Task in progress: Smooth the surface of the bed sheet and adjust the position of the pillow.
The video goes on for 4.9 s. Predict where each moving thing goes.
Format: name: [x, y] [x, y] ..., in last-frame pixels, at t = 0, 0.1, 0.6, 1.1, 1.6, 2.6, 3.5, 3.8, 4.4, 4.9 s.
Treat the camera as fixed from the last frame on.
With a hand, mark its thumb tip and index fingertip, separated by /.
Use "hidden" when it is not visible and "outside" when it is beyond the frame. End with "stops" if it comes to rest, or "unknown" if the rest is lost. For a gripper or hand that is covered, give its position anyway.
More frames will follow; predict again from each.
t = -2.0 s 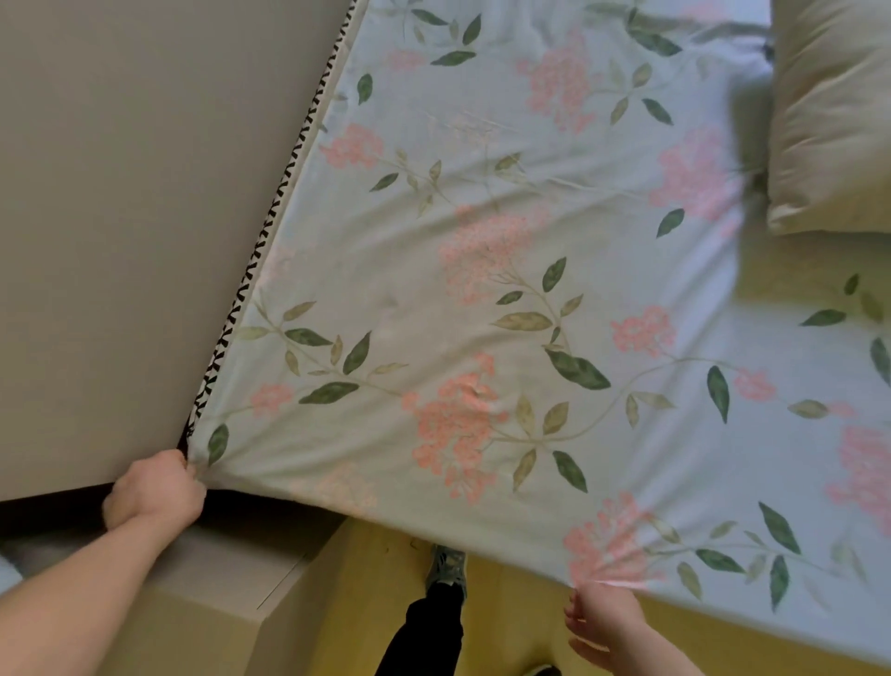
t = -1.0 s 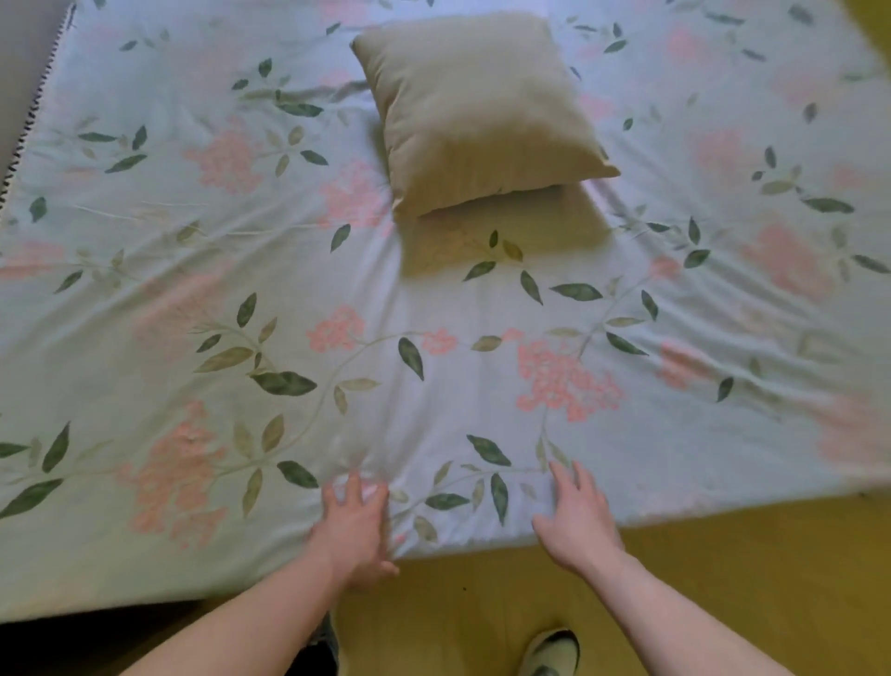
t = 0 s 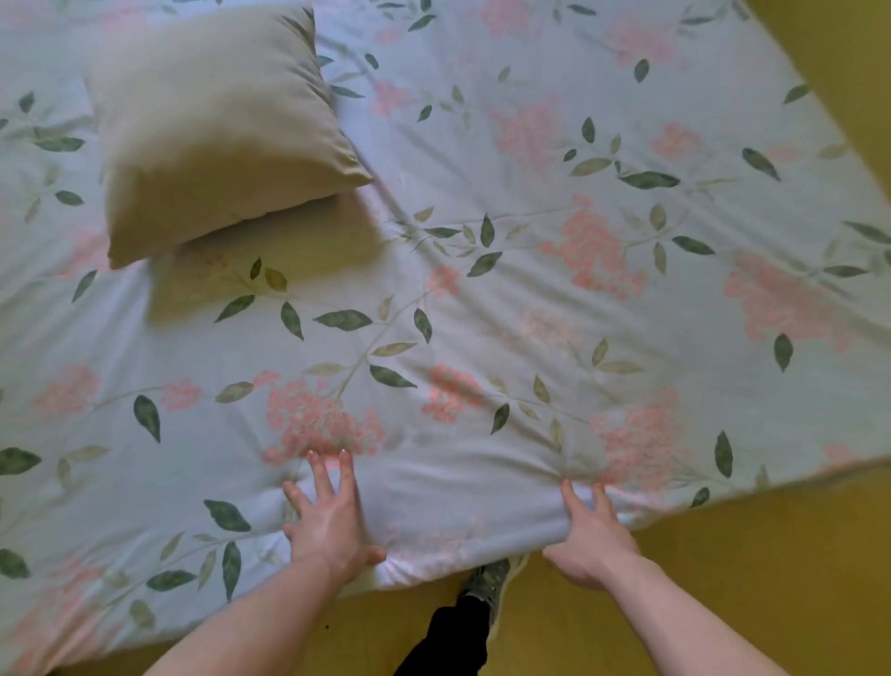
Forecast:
floral bed sheet: [404, 272] [420, 259] [481, 235] [573, 212] [662, 194] [721, 168] [500, 196] [378, 224] [325, 282] [330, 293]
left hand: [390, 550]/[344, 450] [392, 541]/[344, 445] [398, 536]/[345, 430] [558, 354]/[499, 318] [880, 318]/[735, 265] [879, 320]/[747, 260] [565, 422]/[534, 371] [411, 443]/[359, 397] [321, 587]/[346, 616] [323, 606]/[345, 618]
right hand: [558, 546]/[567, 476] [564, 535]/[566, 471] [582, 483]/[573, 474] [781, 350]/[781, 307] outside outside [656, 374]/[648, 326] [515, 376]/[509, 333] [527, 528]/[518, 496] [539, 524]/[540, 532]

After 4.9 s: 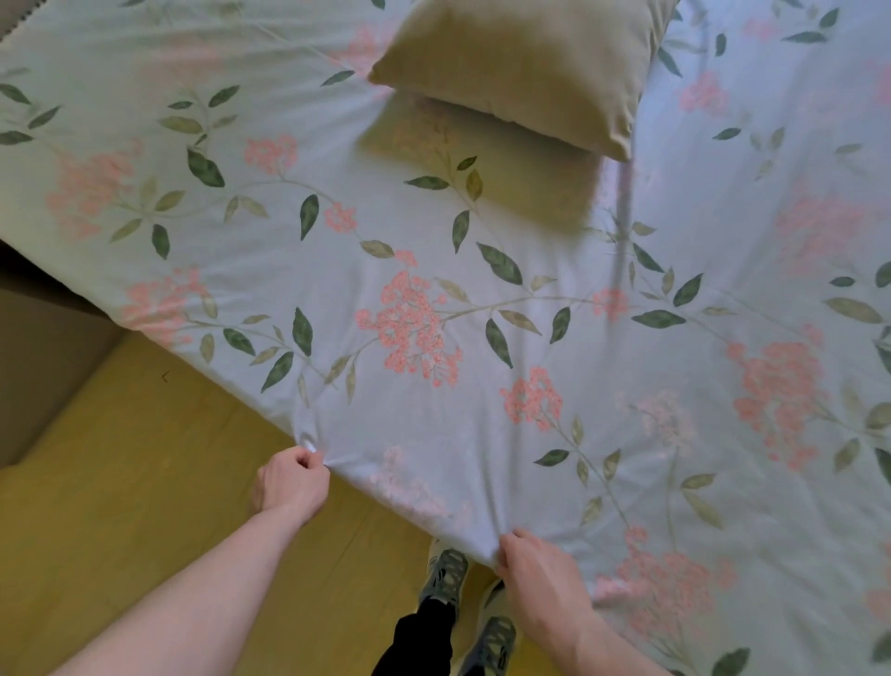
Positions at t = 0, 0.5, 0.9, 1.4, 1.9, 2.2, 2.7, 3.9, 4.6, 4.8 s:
floral bed sheet: [515, 237] [511, 217] [500, 219] [391, 177] [286, 140] [302, 126] [381, 138] outside stops
beige square pillow: [536, 53] [536, 53] [536, 53] [536, 53] [536, 53] [536, 53] [536, 53] outside [241, 88] [227, 81]
left hand: [311, 456]/[317, 479] [326, 425]/[312, 362] [312, 469]/[300, 409] [172, 311]/[150, 262] [116, 257]/[95, 202] [128, 220]/[126, 177] [266, 235]/[251, 158] [186, 129]/[200, 97] outside outside
right hand: [510, 561]/[507, 568] [518, 501]/[516, 429] [468, 523]/[467, 473] [344, 364]/[365, 301] [240, 299]/[289, 242] [248, 290]/[290, 243] [316, 196]/[332, 205] outside outside unknown

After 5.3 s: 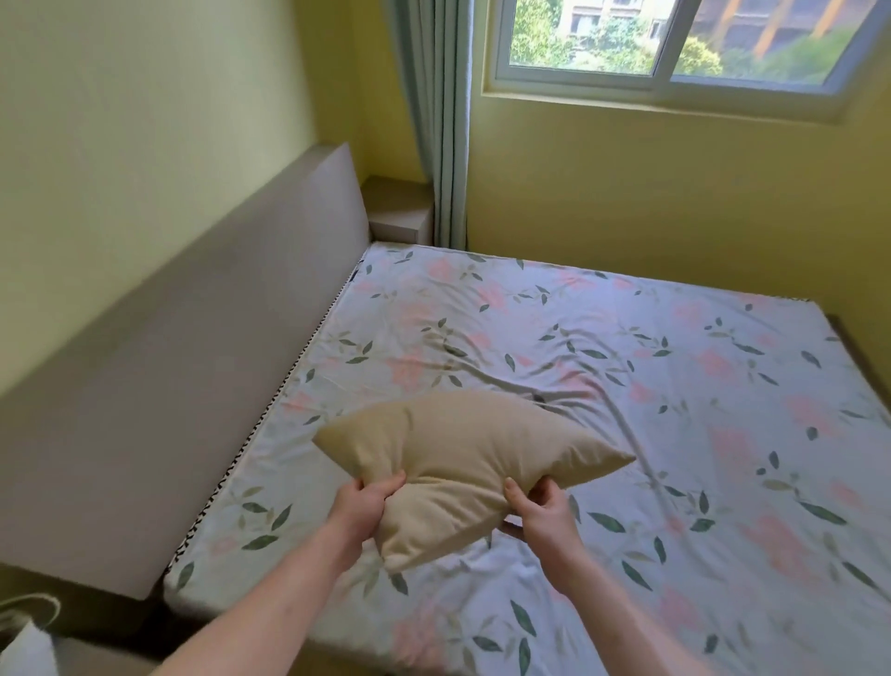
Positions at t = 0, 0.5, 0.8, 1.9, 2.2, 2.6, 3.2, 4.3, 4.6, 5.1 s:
floral bed sheet: [585, 397] [585, 397] [585, 397] [585, 397] [585, 397] [585, 397] [453, 470] [457, 475] [447, 476] [451, 478]
beige square pillow: [457, 460] [360, 469] [322, 483] [306, 353] stops
left hand: [409, 481]/[398, 483] [342, 452]/[337, 453] [293, 440]/[291, 443] [262, 377]/[266, 357] [265, 400]/[266, 384] [222, 509]/[199, 510] [193, 556]/[183, 551] [266, 530]/[262, 491] [268, 567]/[256, 518] [298, 519]/[279, 472]
right hand: [506, 482]/[510, 481] [456, 518]/[470, 501] [439, 492]/[451, 469] [363, 407]/[385, 395] [377, 431]/[398, 421] [357, 511]/[376, 498] [329, 606]/[340, 582] [332, 568]/[352, 526] [324, 601]/[343, 540] [323, 597]/[343, 540]

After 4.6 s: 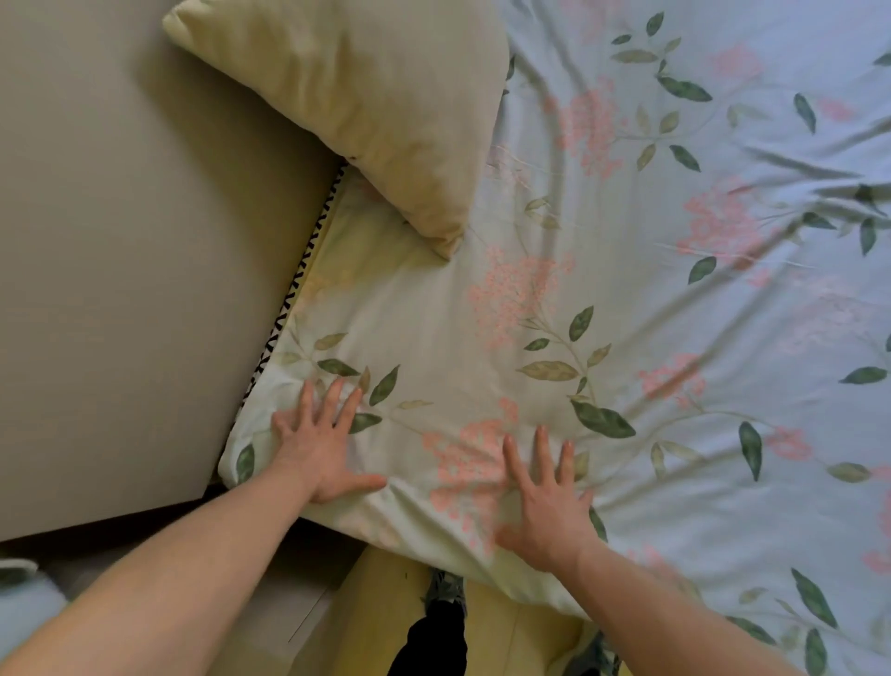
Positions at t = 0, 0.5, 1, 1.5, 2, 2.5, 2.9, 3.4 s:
floral bed sheet: [640, 321] [643, 315] [712, 324] [762, 339] [832, 345] [851, 353] [836, 362] outside
left hand: [393, 472]/[354, 384] [433, 397]/[380, 308] [426, 491]/[339, 393] [508, 563]/[397, 484] [694, 598]/[667, 487] [685, 647]/[662, 525] [642, 621]/[654, 520] [624, 664]/[637, 578]
right hand: [493, 526]/[512, 434] [490, 521]/[510, 432] [580, 532]/[584, 460] [674, 670]/[683, 570] [817, 650]/[839, 570] outside/[826, 632] outside/[842, 618] outside

